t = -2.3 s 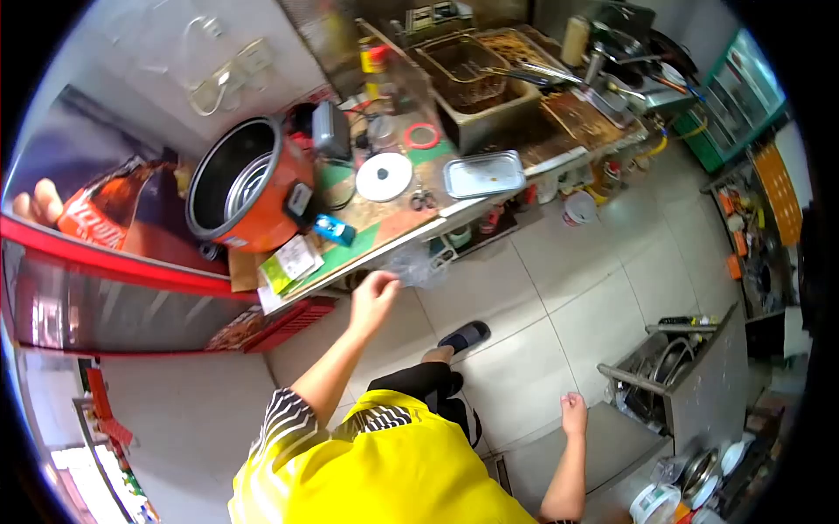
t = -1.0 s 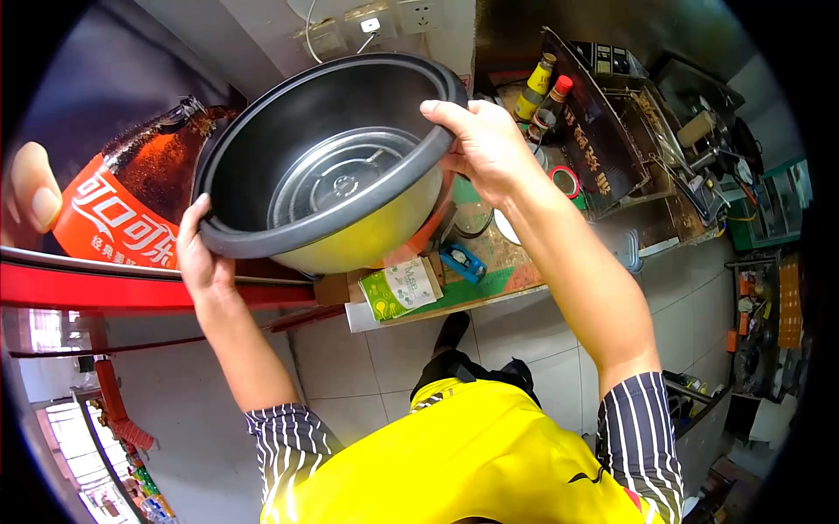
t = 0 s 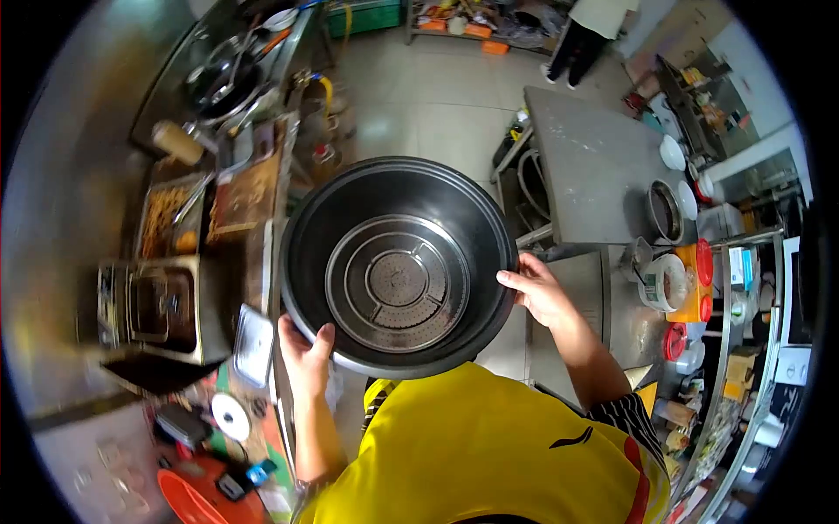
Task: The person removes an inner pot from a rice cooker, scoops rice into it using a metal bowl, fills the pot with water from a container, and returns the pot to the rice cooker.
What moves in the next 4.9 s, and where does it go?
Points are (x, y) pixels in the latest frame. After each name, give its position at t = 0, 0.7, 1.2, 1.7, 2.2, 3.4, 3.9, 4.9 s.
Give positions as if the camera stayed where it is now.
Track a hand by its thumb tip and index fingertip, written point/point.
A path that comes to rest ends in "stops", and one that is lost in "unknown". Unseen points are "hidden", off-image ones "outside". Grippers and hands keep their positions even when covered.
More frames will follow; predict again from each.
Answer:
black inner pot with steamer plate: (399, 267) (480, 27) outside (578, 8) (639, 36) (735, 188) (743, 284) (715, 398)
left hand: (330, 325)/(305, 308) (413, 28)/(401, 29) outside outside (614, 19)/(615, 23) (729, 175)/(728, 180) (740, 267)/(738, 269) (713, 388)/(711, 386)
right hand: (504, 269)/(505, 264) (519, 73)/(522, 76) (523, 15)/(524, 20) (581, 33)/(582, 38) (638, 50)/(638, 54) (724, 182)/(722, 185) (734, 277)/(730, 278) (694, 403)/(688, 406)

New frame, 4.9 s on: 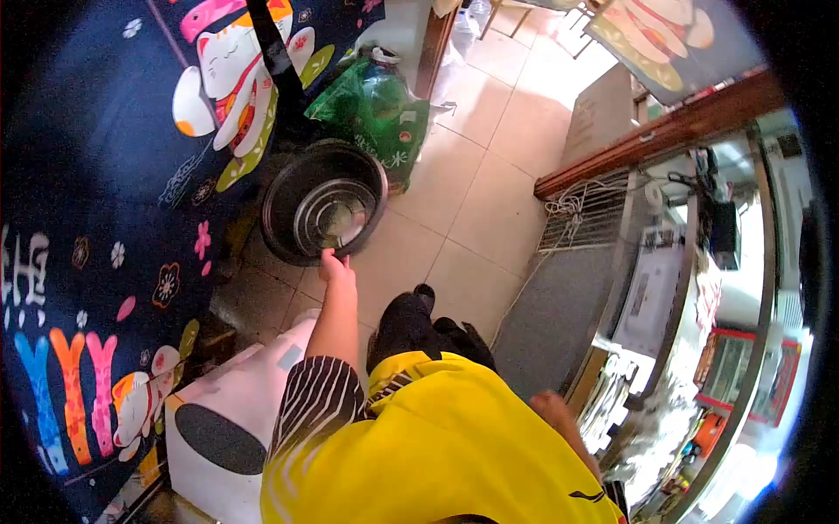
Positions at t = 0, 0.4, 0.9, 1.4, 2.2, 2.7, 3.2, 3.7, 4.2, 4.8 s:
black inner pot with steamer plate: (324, 203) (322, 161) (332, 152) (332, 152) hidden hidden hidden hidden hidden hidden
lucky cat doorway curtain: (662, 39) (662, 39) (662, 39) (592, 62) (745, 128) hidden hidden hidden hidden hidden
left hand: (330, 247)/(330, 250) (335, 204)/(335, 206) (340, 209)/(351, 214) (545, 61)/(547, 67) outside outside (660, 28)/(660, 30) (661, 32)/(657, 31) (674, 25)/(671, 25) (657, 13)/(652, 11)
right hand: (532, 402)/(539, 399) (571, 224)/(574, 223) (579, 172)/(580, 171) (632, 24)/(625, 20) (698, 21)/(705, 26) (667, 20)/(668, 22) (649, 65)/(648, 71) (698, 84)/(697, 84) (686, 64)/(686, 68) (681, 37)/(681, 38)

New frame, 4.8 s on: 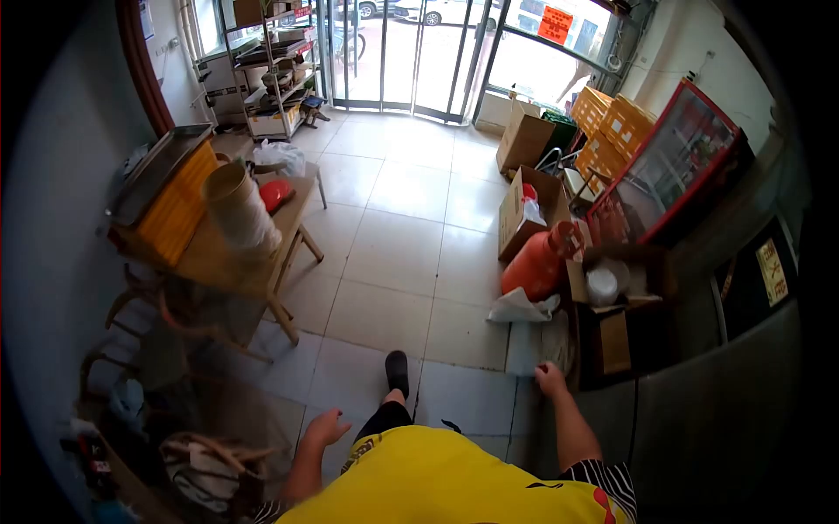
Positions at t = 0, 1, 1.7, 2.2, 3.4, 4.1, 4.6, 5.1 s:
brown wooden door: hidden hidden (150, 121) (150, 121) (135, 140) (148, 121) (153, 110) (147, 98)
left hand: (353, 427)/(341, 415) (335, 143)/(326, 149) (273, 97)/(267, 101) (207, 107)/(196, 111) (163, 121)/(158, 123) (173, 100)/(171, 101) (177, 94)/(173, 97) (185, 76)/(182, 79)
right hand: (535, 371)/(537, 369) (427, 119)/(430, 121) (364, 102)/(369, 104) (282, 69)/(283, 70) (198, 100)/(199, 100) (192, 104)/(192, 103) (192, 101)/(191, 100) (192, 104)/(189, 109)

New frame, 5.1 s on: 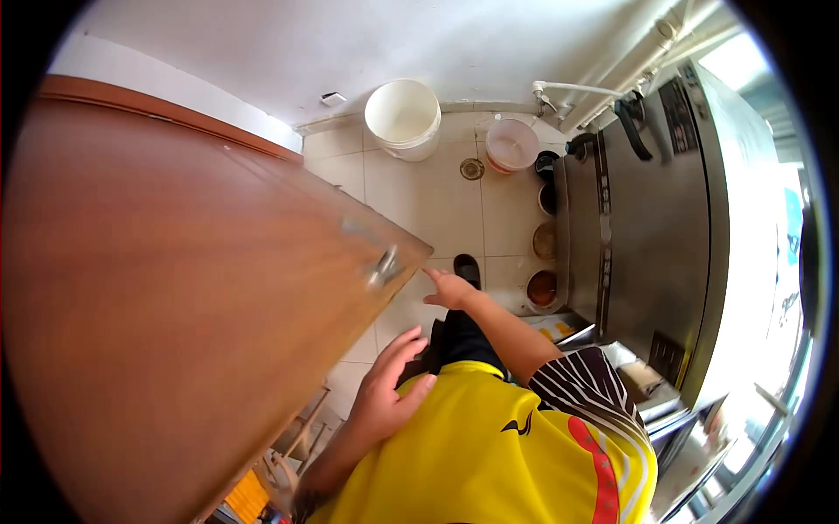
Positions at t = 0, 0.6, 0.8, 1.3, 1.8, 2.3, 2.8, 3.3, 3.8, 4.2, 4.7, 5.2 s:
brown wooden door: (184, 282) (304, 128) (313, 123) (388, 19) (388, 19) (388, 19) (388, 19) (388, 19) (388, 19) (388, 19) (388, 19) (253, 77)
metal bowl: hidden hidden hidden hidden hidden hidden hidden hidden (177, 288) (198, 275) (201, 298) (212, 358)
green rice sack: hidden (228, 307) (228, 307) (228, 307) (228, 307) (228, 309) (231, 303) (215, 328) (211, 318) (219, 312) stops
left hand: (427, 379)/(419, 340) (293, 442)/(284, 430) (296, 419)/(293, 412) (269, 354)/(266, 353) (222, 294)/(224, 302) (214, 335)/(211, 335) (225, 323)/(223, 324) (211, 341)/(211, 352) (211, 337)/(208, 341) (209, 307)/(211, 306) (191, 326)/(202, 305) (210, 389)/(211, 370)
right hand: (426, 303)/(427, 267) (428, 219)/(441, 202) (425, 213)/(437, 190) (415, 252)/(429, 253) (214, 271)/(219, 264) (233, 314)/(236, 315) (253, 322)/(254, 321) (221, 323)/(223, 323) (177, 276)/(174, 275) (203, 271)/(200, 269) (224, 293)/(211, 292) unknown

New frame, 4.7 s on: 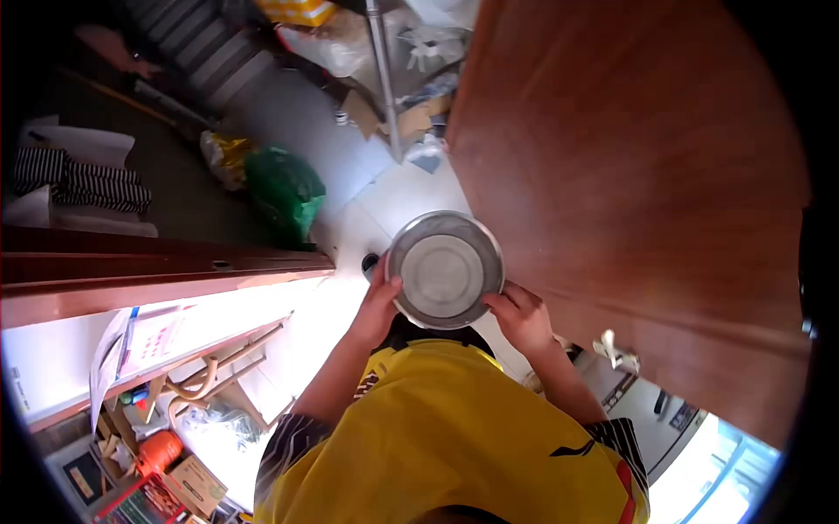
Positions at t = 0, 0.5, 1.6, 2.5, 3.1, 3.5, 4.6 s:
brown wooden door: (629, 196) (641, 198) (240, 406) (263, 247) (159, 498) hidden hidden
metal bowl: (444, 270) (391, 336) (241, 480) (240, 510) (202, 522) (162, 502) (67, 362)
left hand: (402, 281)/(403, 252) (353, 363)/(349, 327) (245, 504)/(237, 485) outside/(249, 519) outside (167, 514)/(167, 509) (66, 371)/(70, 368)
right hand: (490, 308)/(487, 298) (765, 435)/(772, 409) (175, 518)/(181, 503) (105, 194)/(105, 170) (208, 487)/(210, 480) (155, 495)/(162, 491) (65, 360)/(71, 356)

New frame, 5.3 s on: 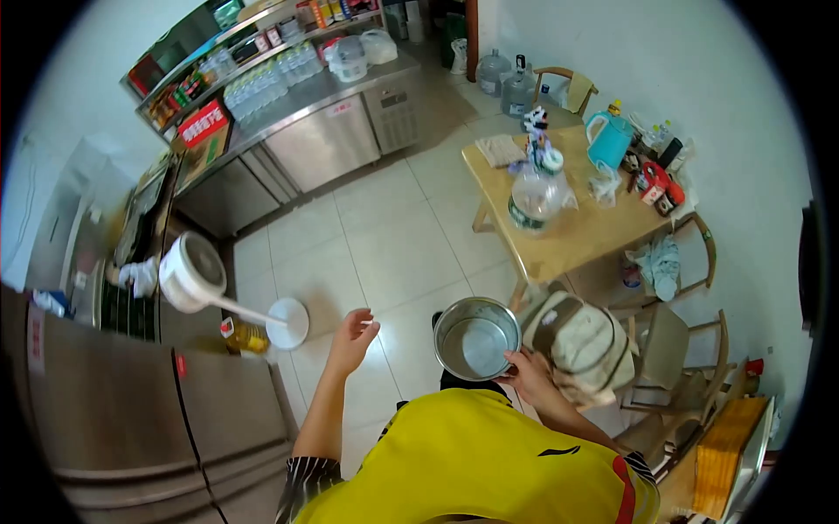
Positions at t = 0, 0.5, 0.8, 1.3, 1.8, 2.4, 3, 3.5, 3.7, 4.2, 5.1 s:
metal bowl: (477, 338) (431, 132) (449, 89) (472, 38) outside outside (453, 9) (447, 17) (447, 25) (453, 18) hidden
left hand: (376, 324)/(371, 313) (340, 287)/(330, 292) (355, 159)/(348, 159) (434, 36)/(434, 37) outside/(420, 1) outside (442, 13)/(445, 13) (440, 17)/(438, 17) (439, 17)/(440, 18) (441, 15)/(446, 14) (441, 16)/(447, 16)
right hand: (508, 354)/(502, 346) (451, 133)/(455, 142) (460, 90)/(461, 98) (481, 34)/(484, 43) outside outside (456, 2)/(460, 10) (453, 13)/(453, 20) (451, 21)/(459, 28) (446, 17)/(458, 18) (450, 37)/(455, 40)

